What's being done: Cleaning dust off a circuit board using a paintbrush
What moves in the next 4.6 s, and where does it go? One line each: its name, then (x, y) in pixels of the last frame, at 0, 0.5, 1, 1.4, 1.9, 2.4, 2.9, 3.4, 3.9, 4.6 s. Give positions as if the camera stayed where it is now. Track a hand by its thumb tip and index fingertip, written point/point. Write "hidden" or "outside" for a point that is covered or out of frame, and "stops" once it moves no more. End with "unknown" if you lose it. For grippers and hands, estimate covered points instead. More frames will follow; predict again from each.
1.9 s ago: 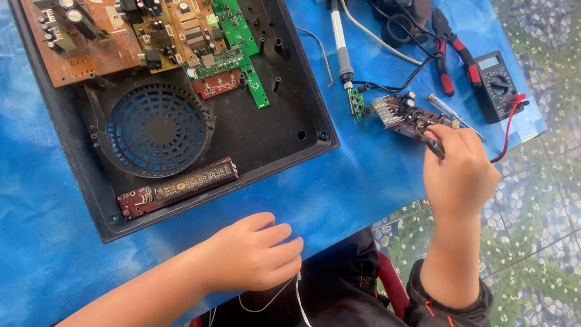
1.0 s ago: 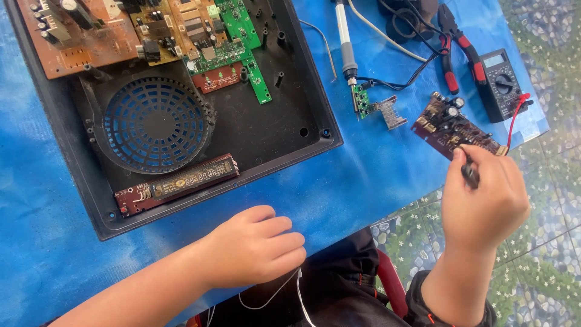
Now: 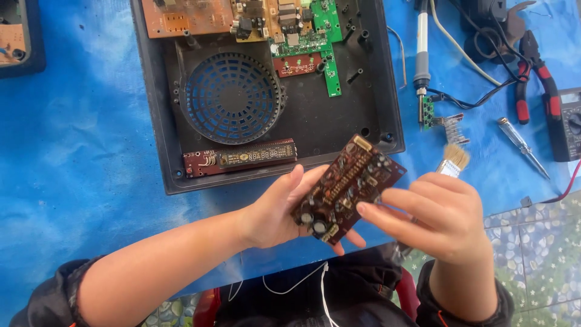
maroon circuit board with capacitors: (348, 189) (333, 173) (262, 131) (241, 123) (243, 131) (247, 128) (232, 118) (223, 111) (237, 126) (233, 130)
paintbrush with dark handle: (430, 198) (440, 101) (337, 151) (318, 163) (353, 151) (351, 144) (344, 158) (306, 170) (332, 153) (357, 145)
left hand: (302, 169)/(364, 179) (301, 162)/(358, 171) (226, 144)/(282, 123) (212, 157)/(254, 111) (212, 174)/(227, 87) (221, 175)/(217, 81) (237, 166)/(207, 75) (211, 159)/(204, 76) (203, 162)/(252, 103) (198, 166)/(250, 109)
right hand: (384, 201)/(365, 208) outside/(498, 79) (401, 185)/(353, 185) (362, 216)/(333, 186) (402, 157)/(369, 159) (391, 166)/(371, 166) (372, 202)/(353, 193) (313, 207)/(300, 197) (353, 201)/(335, 183) (406, 188)/(372, 180)

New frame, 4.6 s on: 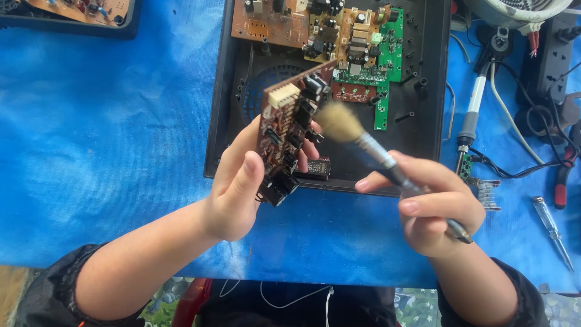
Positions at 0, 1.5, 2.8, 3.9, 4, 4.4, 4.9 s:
maroon circuit board with capacitors: (290, 132) (254, 110) (253, 105) (301, 141) (297, 136) (300, 140) (302, 143)
paintbrush with dark handle: (395, 173) (360, 167) (374, 200) (370, 198) (377, 190) (379, 204) (374, 196)
left hand: (258, 155)/(306, 117) (216, 123)/(294, 109) (214, 114)/(295, 105) (274, 168)/(298, 102) (275, 165)/(286, 95) (272, 167)/(292, 100) (276, 171)/(295, 106)
right hand: (437, 224)/(402, 210) (392, 193)/(367, 192) (437, 218)/(379, 219) (408, 220)/(382, 214) (420, 212)/(393, 206) (426, 225)/(396, 221) (428, 213)/(397, 216)

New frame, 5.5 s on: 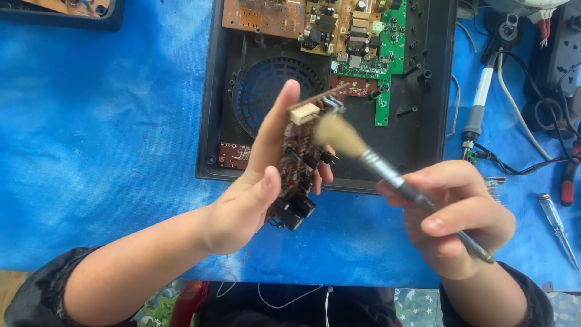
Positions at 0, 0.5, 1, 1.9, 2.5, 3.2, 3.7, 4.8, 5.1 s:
maroon circuit board with capacitors: (305, 157) (307, 160) (308, 153) (298, 146) (298, 162) (258, 140) (268, 140) (236, 118) (234, 119)
paintbrush with dark handle: (404, 188) (388, 189) (378, 219) (433, 176) (416, 189) (384, 211) (387, 211) (365, 204) (360, 235)
left hand: (275, 169)/(291, 89) (280, 173)/(311, 106) (273, 160)/(314, 106) (261, 148)/(311, 110) (263, 194)/(297, 126) (220, 175)/(241, 98) (229, 159)/(271, 108) (194, 119)/(283, 113) (189, 106)/(267, 95)
right hand: (449, 240)/(426, 228) (413, 242)/(399, 222) (415, 259)/(387, 229) (519, 218)/(448, 205) (497, 232)/(435, 233) (476, 234)/(396, 234) (488, 255)/(404, 246) (424, 234)/(378, 220) (428, 270)/(379, 260)

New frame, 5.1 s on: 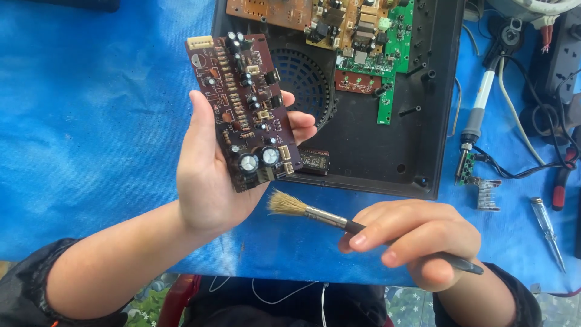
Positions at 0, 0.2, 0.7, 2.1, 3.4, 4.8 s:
maroon circuit board with capacitors: (243, 109) (247, 110) (248, 109) (313, 165) (309, 172) (338, 185)
paintbrush with dark handle: (368, 233) (350, 224) (370, 223) (380, 236) (397, 212) (406, 242)
left hand: (197, 93)/(279, 86) (198, 97)/(289, 95) (206, 95)/(286, 87) (290, 162)/(344, 136) (292, 166)/(349, 152) (314, 208)/(361, 148)
right hand: (439, 270)/(386, 258) (386, 256)/(354, 253) (412, 248)/(374, 241) (432, 274)/(392, 273) (465, 278)/(400, 265) (518, 272)/(412, 273)

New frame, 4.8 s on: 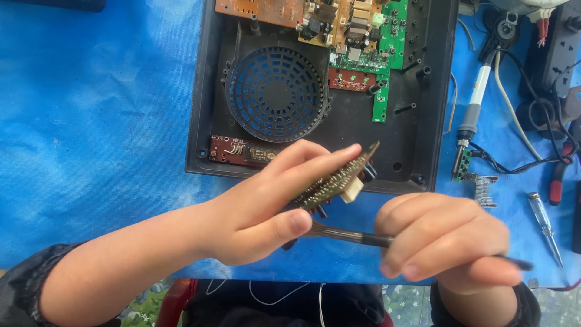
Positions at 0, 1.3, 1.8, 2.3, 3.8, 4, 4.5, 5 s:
maroon circuit board with capacitors: (329, 186) (296, 156) (294, 153) (303, 180) (301, 185) (300, 187) (300, 191) (303, 196)
paintbrush with dark handle: (399, 243) (397, 228) (433, 205) (427, 204) (396, 223) (387, 218) (399, 211) (395, 226)
left hand: (303, 212)/(352, 147) (260, 138)/(334, 150) (264, 134)/(335, 149) (270, 158)/(333, 125) (279, 177)/(328, 134) (276, 169)/(323, 132) (277, 172)/(330, 143) (286, 180)/(328, 142)
right hand: (513, 274)/(406, 275) (492, 256)/(405, 258) (558, 252)/(453, 234) (559, 235)/(441, 230) (531, 272)/(419, 262) (498, 269)/(402, 261) (511, 268)/(413, 256) (520, 267)/(411, 271)

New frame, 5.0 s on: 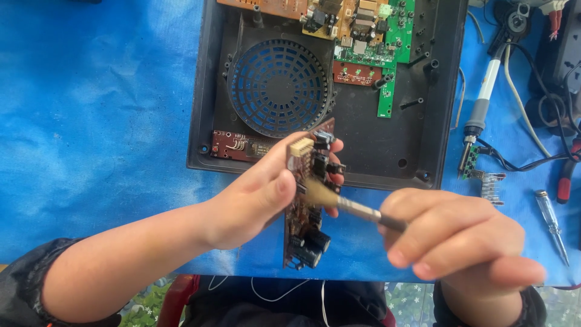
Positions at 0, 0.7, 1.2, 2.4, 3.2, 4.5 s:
maroon circuit board with capacitors: (309, 195) (306, 209) (306, 209) (303, 205) (300, 205) (292, 212)
paintbrush with dark handle: (404, 227) (407, 224) (409, 228) (410, 233) (404, 234) (403, 256)
left hand: (292, 179)/(334, 140) (296, 192)/(335, 166) (292, 190)/(340, 170) (284, 191)/(336, 161) (282, 188)/(334, 163) (292, 173)/(345, 187)
right hand: (537, 273)/(419, 273) (538, 252)/(430, 264) (546, 265)/(432, 267) (542, 281)/(435, 266) (540, 259)/(430, 266) (487, 319)/(408, 314)

